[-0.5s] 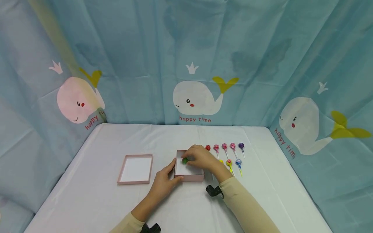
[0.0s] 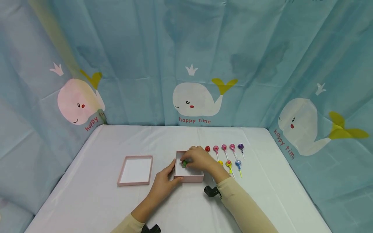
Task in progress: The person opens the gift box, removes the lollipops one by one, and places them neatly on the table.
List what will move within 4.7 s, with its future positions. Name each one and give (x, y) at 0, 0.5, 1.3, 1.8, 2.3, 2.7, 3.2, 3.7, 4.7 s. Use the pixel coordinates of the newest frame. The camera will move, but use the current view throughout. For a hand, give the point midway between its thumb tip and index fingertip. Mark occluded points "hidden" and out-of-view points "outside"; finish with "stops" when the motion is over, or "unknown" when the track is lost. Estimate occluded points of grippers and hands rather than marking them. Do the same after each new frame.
green lollipop: (184, 164) (185, 165) (183, 160) (187, 152) (200, 147) (211, 146) (229, 146) (242, 150) (247, 158)
right hand: (179, 165) (179, 167) (178, 162) (181, 153) (194, 148) (207, 147) (224, 147) (238, 151) (244, 158)

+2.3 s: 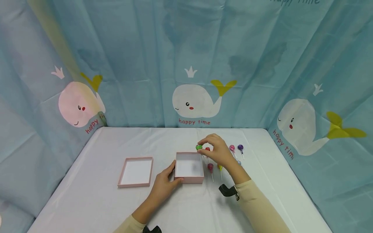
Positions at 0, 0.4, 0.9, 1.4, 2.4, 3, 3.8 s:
green lollipop: (199, 148) (211, 147) (229, 147) (241, 151) (247, 159) (246, 162) (246, 162)
right hand: (194, 149) (207, 148) (224, 148) (238, 151) (243, 159) stops

